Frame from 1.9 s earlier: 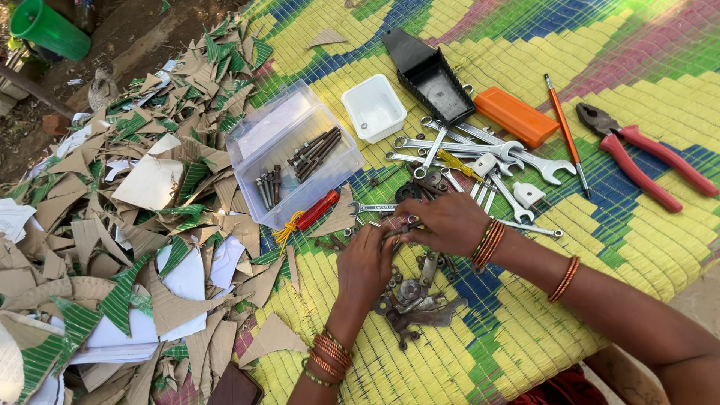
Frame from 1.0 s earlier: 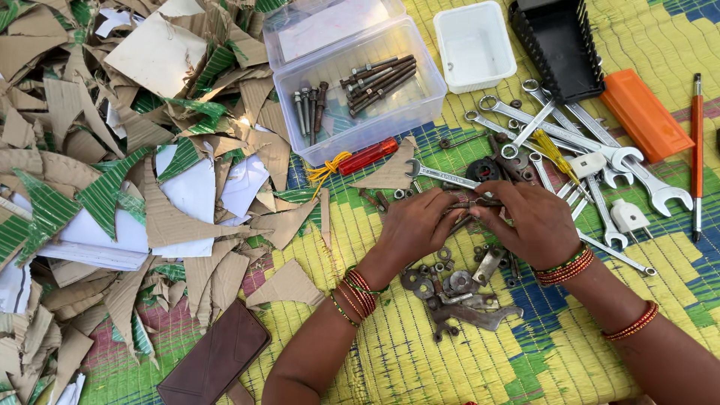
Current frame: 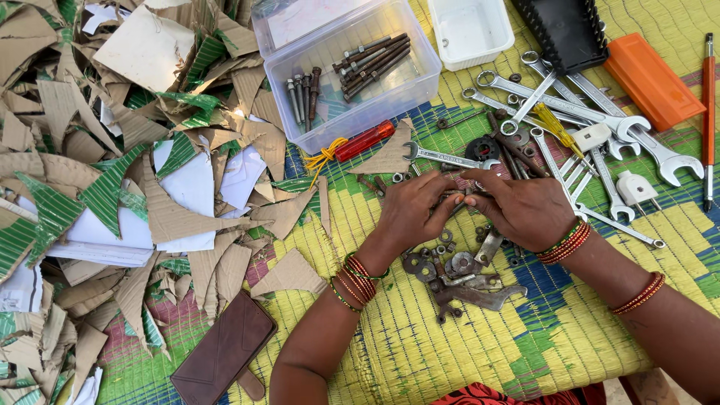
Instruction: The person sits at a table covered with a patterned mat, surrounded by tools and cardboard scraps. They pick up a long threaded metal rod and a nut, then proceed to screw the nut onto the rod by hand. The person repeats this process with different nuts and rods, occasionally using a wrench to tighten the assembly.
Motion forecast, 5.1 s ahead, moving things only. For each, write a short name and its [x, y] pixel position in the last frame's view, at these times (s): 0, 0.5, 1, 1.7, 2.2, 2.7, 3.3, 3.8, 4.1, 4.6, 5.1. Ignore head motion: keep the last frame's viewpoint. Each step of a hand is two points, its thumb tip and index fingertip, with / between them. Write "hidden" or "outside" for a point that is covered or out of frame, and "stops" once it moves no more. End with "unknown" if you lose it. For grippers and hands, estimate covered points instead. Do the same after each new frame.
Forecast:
left hand: [460, 197]/[455, 186] [450, 195]/[457, 172] [447, 199]/[457, 177] [449, 195]/[457, 178] [450, 197]/[459, 177] [447, 196]/[457, 179] [454, 188]/[449, 171] [455, 188]/[446, 176] [458, 190]/[447, 176] [458, 191]/[449, 175] [463, 197]/[453, 182]
right hand: [471, 203]/[468, 173] [467, 204]/[469, 173] [465, 196]/[469, 168] [462, 205]/[464, 168] [463, 211]/[464, 173] [460, 212]/[462, 169] [468, 197]/[476, 157] [472, 193]/[475, 154] [474, 198]/[480, 161] [468, 197]/[478, 155] [476, 208]/[486, 164]

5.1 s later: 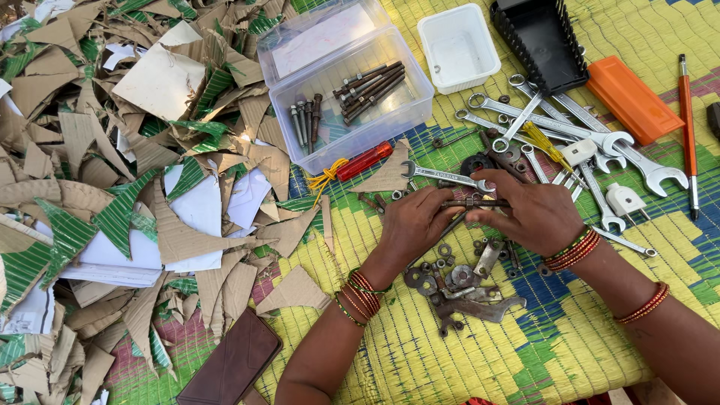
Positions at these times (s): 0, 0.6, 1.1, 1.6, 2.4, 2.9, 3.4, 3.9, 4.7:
right hand: [474, 219]/[482, 176] [475, 210]/[480, 174] [478, 205]/[487, 170] [493, 184]/[488, 169] [473, 211]/[482, 171] [479, 195]/[484, 175] [472, 211]/[484, 177] [476, 212]/[487, 185] [475, 210]/[489, 190]

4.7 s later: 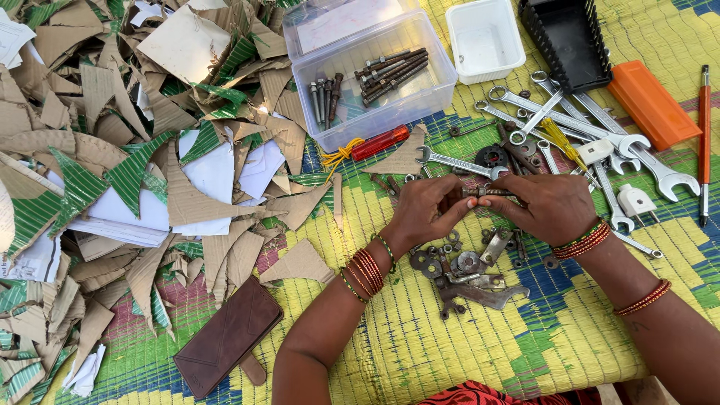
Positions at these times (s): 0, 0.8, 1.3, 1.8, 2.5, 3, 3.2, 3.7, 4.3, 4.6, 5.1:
long dark bolt: [487, 192] [488, 192] [488, 194] [485, 189] [488, 139] [380, 74] [380, 81] [374, 78] stops
small hex nut: [481, 191] [479, 192] [480, 192] [478, 187] [468, 139] [368, 75] [371, 80] hidden hidden hidden hidden
rusty brown bolt: hidden hidden hidden hidden hidden hidden hidden [515, 170] [515, 170] [512, 172] [545, 168]
left hand: [473, 204]/[461, 195] [471, 194]/[453, 201] [471, 193]/[454, 200] [468, 194]/[460, 191] [457, 177]/[452, 154] [453, 189]/[453, 186] [453, 191]/[454, 189] [447, 183]/[445, 182] [463, 187]/[461, 178] [463, 200]/[462, 176] [447, 180]/[448, 174]
right hand: [485, 205]/[501, 187] [481, 204]/[489, 179] [480, 205]/[488, 179] [482, 202]/[491, 178] [508, 155]/[522, 151] [398, 83]/[401, 80] [401, 91]/[398, 85] [580, 132]/[585, 117] [535, 203]/[534, 184] [536, 202]/[530, 189] [576, 177]/[578, 167]

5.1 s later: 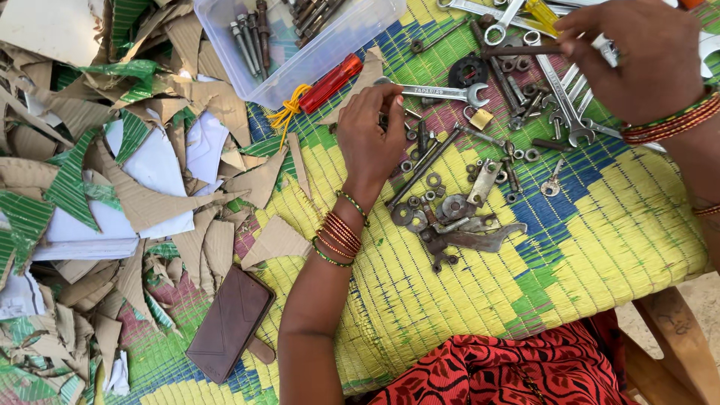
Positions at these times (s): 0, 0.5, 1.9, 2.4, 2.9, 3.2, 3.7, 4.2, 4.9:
long threaded metal rod: [425, 166] [425, 166] [425, 166] [421, 188] [495, 82] [469, 89] [491, 92] [494, 96] [491, 103]
small steel hex nut: hidden hidden hidden hidden hidden [556, 42] [560, 47] [548, 66] [543, 75]
rusty brown bolt: [523, 49] [511, 33] stops
left hand: [399, 100]/[399, 92] [396, 95]/[399, 87] [396, 192]/[393, 186] [415, 200]/[401, 192] [495, 111]/[485, 114] [476, 109]/[465, 104] [484, 112]/[476, 100] [484, 117]/[486, 97] [495, 112]/[491, 99]
right hand: [559, 57]/[561, 42] [513, 102]/[511, 91] [536, 154]/[528, 118] [525, 132]/[523, 111] unknown

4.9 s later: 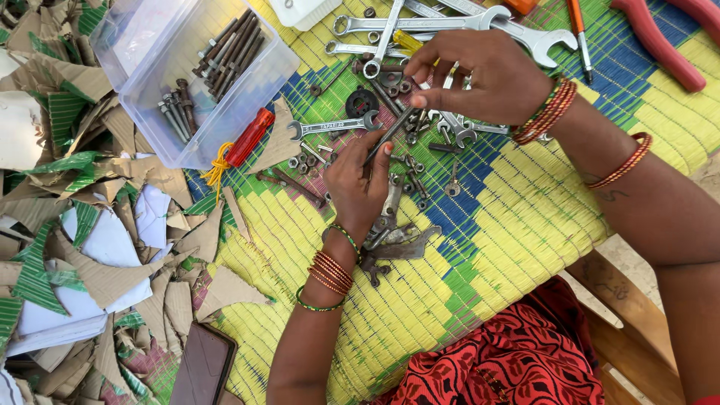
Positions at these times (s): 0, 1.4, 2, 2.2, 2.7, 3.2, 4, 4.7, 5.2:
long threaded metal rod: [389, 133] [392, 127] [389, 134] [389, 134] [392, 127] [391, 131] [389, 134] [386, 132] [384, 148]
right hand: [418, 97]/[419, 75] [415, 117]/[400, 68] [418, 106]/[410, 67] [418, 105]/[411, 67] [420, 98]/[416, 65] [414, 106]/[408, 73] [409, 101]/[407, 75] [416, 111]/[399, 83] [403, 130]/[390, 89]

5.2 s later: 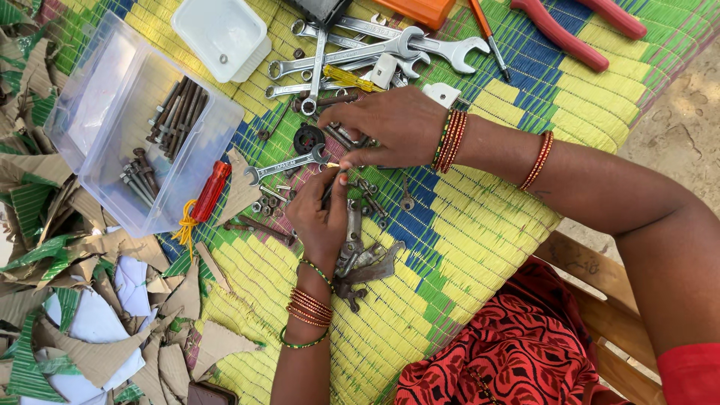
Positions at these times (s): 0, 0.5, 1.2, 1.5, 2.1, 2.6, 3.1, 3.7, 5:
small steel hex nut: [349, 142] [351, 150] [349, 149] [348, 148] [345, 151] [343, 153] stops
right hand: [343, 160]/[324, 125] [359, 157]/[320, 132] [345, 161]/[316, 120] [350, 162]/[320, 122] [349, 160]/[327, 125] [347, 164]/[322, 140] [347, 158]/[330, 127] [346, 160]/[323, 133] [349, 166]/[326, 143]

